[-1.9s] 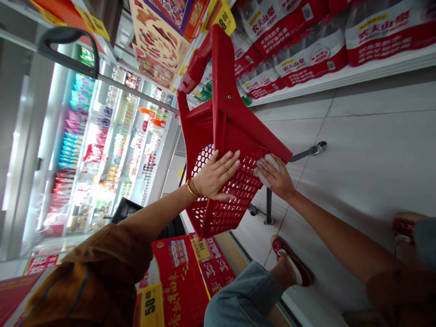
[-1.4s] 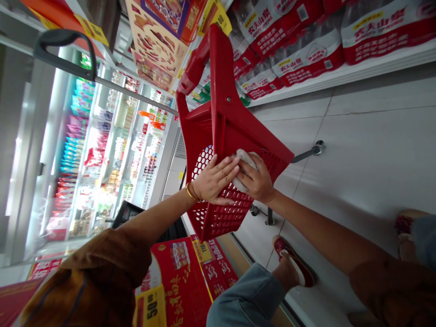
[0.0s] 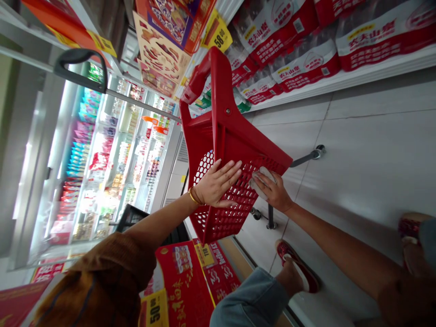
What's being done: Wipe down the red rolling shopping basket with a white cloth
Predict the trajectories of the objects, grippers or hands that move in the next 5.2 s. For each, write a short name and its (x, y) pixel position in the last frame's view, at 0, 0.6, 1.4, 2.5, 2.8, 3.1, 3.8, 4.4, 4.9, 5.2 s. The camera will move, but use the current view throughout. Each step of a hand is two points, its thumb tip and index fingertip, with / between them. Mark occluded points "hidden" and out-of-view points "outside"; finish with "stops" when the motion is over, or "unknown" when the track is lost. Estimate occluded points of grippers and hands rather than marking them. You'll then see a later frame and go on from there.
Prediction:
red rolling shopping basket: (226, 162) (227, 163) (226, 165) (223, 176) (219, 176) (218, 176) (212, 199) (203, 216) (178, 249) (190, 237)
white cloth: (262, 181) (235, 152) (268, 163) (224, 131) (221, 105) (220, 102) (219, 138) (208, 176) (211, 171) (215, 174)
left hand: (237, 206)/(242, 171) (237, 209)/(233, 176) (237, 209)/(235, 173) (236, 211)/(242, 180) (241, 214)/(246, 180) (244, 212)/(245, 180) (239, 229)/(241, 201) (237, 234)/(219, 200) (225, 231)/(179, 194) (245, 222)/(200, 179)
right hand: (259, 188)/(253, 179) (231, 165)/(221, 152) (259, 171)/(256, 158) (210, 151)/(207, 147) (205, 130)/(209, 129) (205, 137)/(213, 134) (202, 166)/(210, 164) (196, 202)/(206, 193) (205, 197)/(212, 184) (205, 195)/(208, 180)

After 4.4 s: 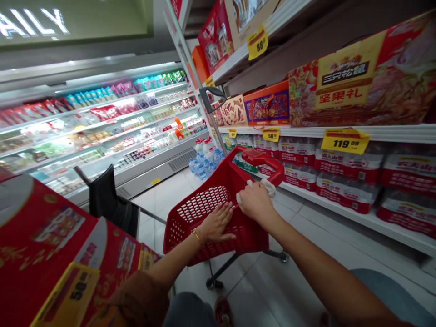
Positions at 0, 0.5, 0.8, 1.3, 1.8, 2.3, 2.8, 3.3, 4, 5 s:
red rolling shopping basket: (217, 213) (211, 218) (216, 218) (218, 214) (223, 213) (221, 213) (217, 217) (213, 218) (209, 219) (196, 221)
white cloth: (258, 190) (261, 189) (262, 192) (265, 192) (268, 201) (271, 200) (268, 190) (272, 182) (268, 195) (251, 216)
left hand: (235, 240)/(235, 210) (260, 218)/(240, 188) (267, 222)/(246, 189) (271, 225)/(254, 192) (268, 225)/(252, 190) (267, 227)/(255, 195) (269, 231)/(257, 197) (270, 237)/(258, 199) (260, 248)/(252, 207) (247, 256)/(238, 206)
right hand: (242, 198)/(244, 198) (248, 199)/(251, 196) (250, 198)/(250, 193) (256, 200)/(255, 187) (261, 209)/(267, 193) (264, 208)/(261, 193) (260, 196)/(258, 185) (269, 185)/(275, 186) (264, 199)/(271, 199) (244, 224)/(243, 210)

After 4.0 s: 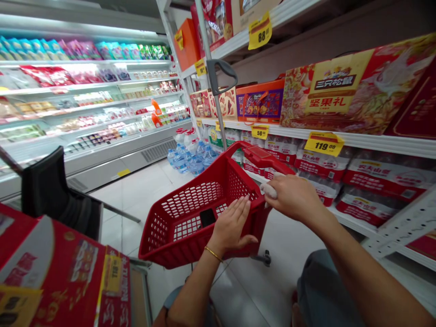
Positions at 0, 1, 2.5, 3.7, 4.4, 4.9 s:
red rolling shopping basket: (204, 214) (192, 217) (186, 223) (183, 226) stops
white cloth: (269, 189) (255, 211) (260, 213) (259, 213) (282, 197) (257, 210)
left hand: (260, 243)/(251, 202) (256, 253)/(241, 200) (250, 252)/(247, 207) (253, 260)/(249, 211) (251, 255)/(248, 209) (251, 254)/(248, 211)
right hand: (266, 193)/(271, 193) (247, 219)/(245, 204) (255, 222)/(249, 207) (252, 220)/(249, 205) (273, 202)/(274, 185) (250, 218)/(247, 203)

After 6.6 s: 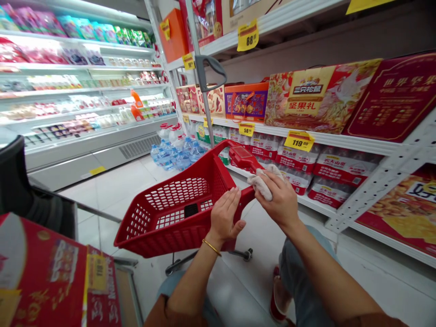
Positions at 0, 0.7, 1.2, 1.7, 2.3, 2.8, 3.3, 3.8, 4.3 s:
red rolling shopping basket: (189, 209) (187, 207) (187, 208) (184, 209) (187, 208) (190, 207) (196, 200) (205, 196) (218, 187)
white cloth: (264, 182) (247, 192) (259, 185) (262, 169) (259, 175) (253, 188) (242, 198) (242, 201) (258, 180)
left hand: (246, 224)/(242, 191) (246, 223)/(241, 193) (247, 222)/(242, 192) (248, 223)/(242, 192) (243, 226)/(239, 195) (234, 236)/(229, 199) (221, 234)/(218, 199) (240, 232)/(228, 187) (257, 225)/(239, 183)
right hand: (259, 186)/(256, 176) (242, 198)/(240, 185) (253, 191)/(249, 181) (261, 174)/(253, 168) (259, 182)/(253, 183) (254, 194)/(251, 197) (240, 203)/(244, 209) (240, 209)/(235, 204) (255, 188)/(251, 176)

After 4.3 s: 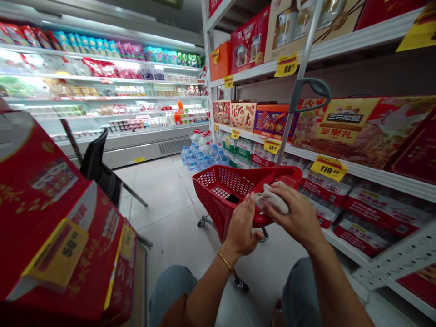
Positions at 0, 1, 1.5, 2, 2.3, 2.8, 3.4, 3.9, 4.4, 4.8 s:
white cloth: (272, 198) (277, 204) (282, 196) (268, 204) (266, 206) (274, 196) (266, 198) (261, 205) (274, 188) (274, 188)
left hand: (264, 238)/(254, 197) (268, 236)/(259, 198) (265, 229)/(259, 197) (262, 230)/(256, 199) (258, 227)/(254, 201) (252, 220)/(253, 199) (250, 226)/(247, 200) (248, 224)/(247, 202) stops
right hand: (268, 204)/(266, 193) (273, 212)/(267, 200) (278, 202)/(274, 192) (263, 212)/(257, 199) (261, 214)/(255, 202) (269, 204)/(266, 193) (261, 207)/(256, 194) (255, 216)/(250, 202) (270, 196)/(265, 187) (271, 195)/(267, 186)

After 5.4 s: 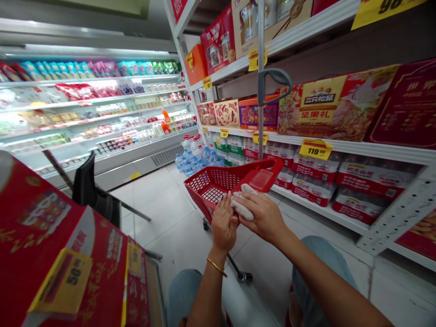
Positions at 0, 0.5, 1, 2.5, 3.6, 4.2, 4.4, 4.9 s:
red rolling shopping basket: (225, 193) (224, 192) (220, 193) (215, 198) stops
white cloth: (243, 203) (253, 189) (255, 179) (250, 182) (242, 200) (248, 185) (247, 187) (238, 195)
left hand: (236, 218)/(235, 197) (236, 215)/(235, 197) (232, 216)/(232, 198) (234, 215)/(235, 198) (235, 217)/(233, 199) (237, 214)/(238, 201) (236, 215)/(238, 202) (217, 224)/(220, 210)
right hand: (239, 214)/(232, 200) (250, 197)/(244, 188) (253, 186)/(249, 182) (248, 190)/(244, 184) (238, 209)/(232, 198) (246, 194)/(240, 187) (246, 195)/(241, 189) (234, 203)/(234, 201)

